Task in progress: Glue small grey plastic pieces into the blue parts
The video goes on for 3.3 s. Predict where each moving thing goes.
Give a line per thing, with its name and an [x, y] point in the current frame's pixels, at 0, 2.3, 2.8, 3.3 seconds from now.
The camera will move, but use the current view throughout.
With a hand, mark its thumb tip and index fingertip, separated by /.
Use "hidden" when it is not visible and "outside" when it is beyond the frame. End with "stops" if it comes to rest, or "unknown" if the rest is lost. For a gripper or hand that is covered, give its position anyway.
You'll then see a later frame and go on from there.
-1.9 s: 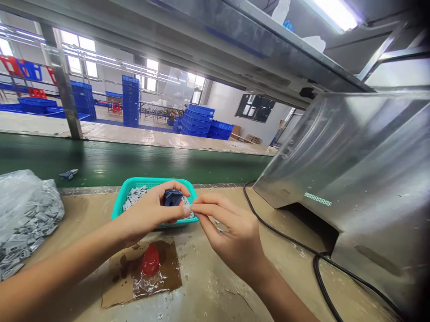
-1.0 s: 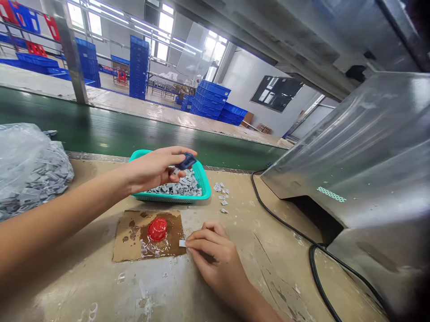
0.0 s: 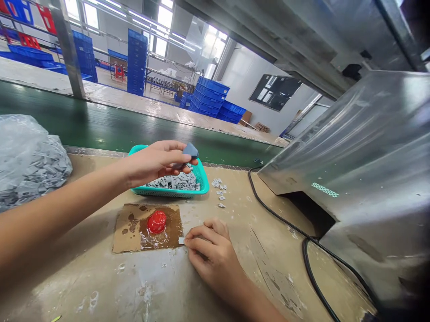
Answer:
dark blue plastic part with grey tip: [187, 154] hidden hidden [121, 131]
right hand: [192, 240]/[187, 250] [196, 214]/[237, 165] [207, 197]/[204, 185] [184, 186]/[176, 180]

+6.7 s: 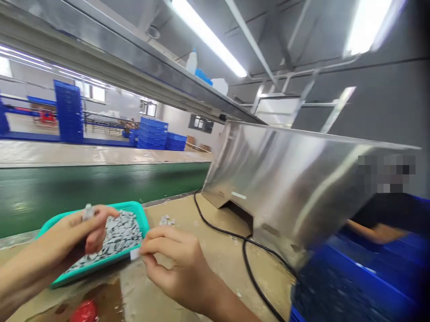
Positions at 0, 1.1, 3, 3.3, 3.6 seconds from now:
dark blue plastic part with grey tip: hidden [133, 200] [121, 228] [137, 234] [146, 240]
small grey plastic piece: [135, 254] [108, 317] [112, 299] [132, 253] [132, 242]
right hand: [141, 262]/[129, 266] [118, 312]/outside [124, 300]/[112, 309] [141, 254]/[130, 257] [142, 243]/[131, 246]

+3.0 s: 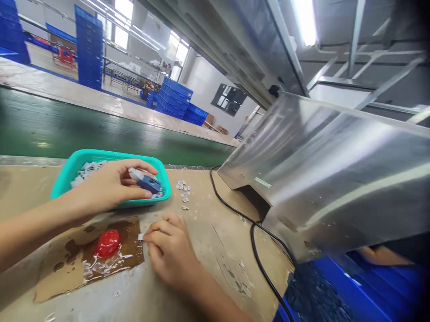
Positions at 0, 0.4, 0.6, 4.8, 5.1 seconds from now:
dark blue plastic part with grey tip: [146, 182] [149, 191] [155, 199] [75, 154] [75, 154]
small grey plastic piece: [141, 236] [171, 203] [172, 193] hidden hidden
left hand: [156, 195]/[158, 173] [157, 204]/[163, 188] [163, 209]/[172, 186] outside outside/[12, 293]
right hand: [151, 240]/[140, 244] [180, 207]/[172, 207] [181, 198]/[173, 196] [183, 234]/[172, 230] [184, 226]/[174, 222]

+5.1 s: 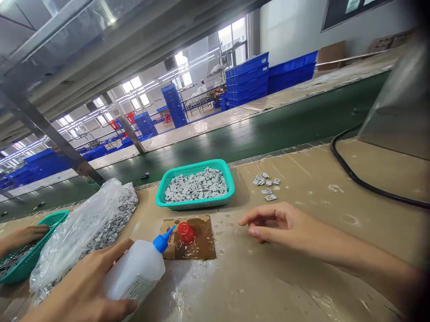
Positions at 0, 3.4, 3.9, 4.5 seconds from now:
white glue bottle with blue nozzle: [136, 272] [29, 205] [41, 197] [53, 189]
left hand: [131, 293]/[141, 247] [34, 207]/[18, 199] unknown

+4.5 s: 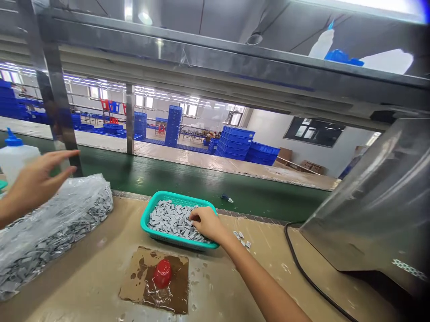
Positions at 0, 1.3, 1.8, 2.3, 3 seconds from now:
dark blue plastic part with grey tip: [227, 199] [200, 189] [189, 178] [126, 204] [155, 230]
small grey plastic piece: hidden [207, 206] [199, 267] [183, 287] [179, 291]
right hand: [186, 213]/[188, 220] [214, 211]/[210, 211] [206, 270]/[200, 272] [192, 284]/[181, 289] [187, 290]/[178, 298]

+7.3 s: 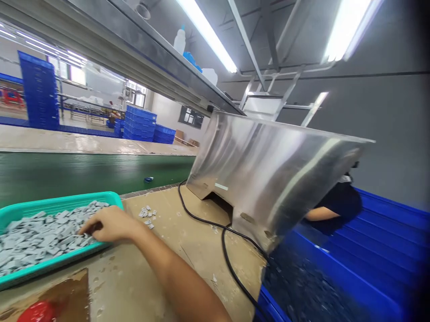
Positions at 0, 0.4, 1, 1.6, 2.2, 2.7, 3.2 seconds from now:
dark blue plastic part with grey tip: [148, 180] [148, 180] [148, 180] [148, 180] [105, 182] [30, 153] [9, 197]
small grey plastic piece: hidden hidden [77, 204] [76, 211] [106, 261] [82, 293] [74, 304]
right hand: [96, 235]/[81, 238] [99, 220]/[88, 223] [80, 206]/[72, 198] [86, 216]/[69, 227] [119, 256]/[109, 265] [97, 288]/[84, 302] [88, 291]/[76, 309]

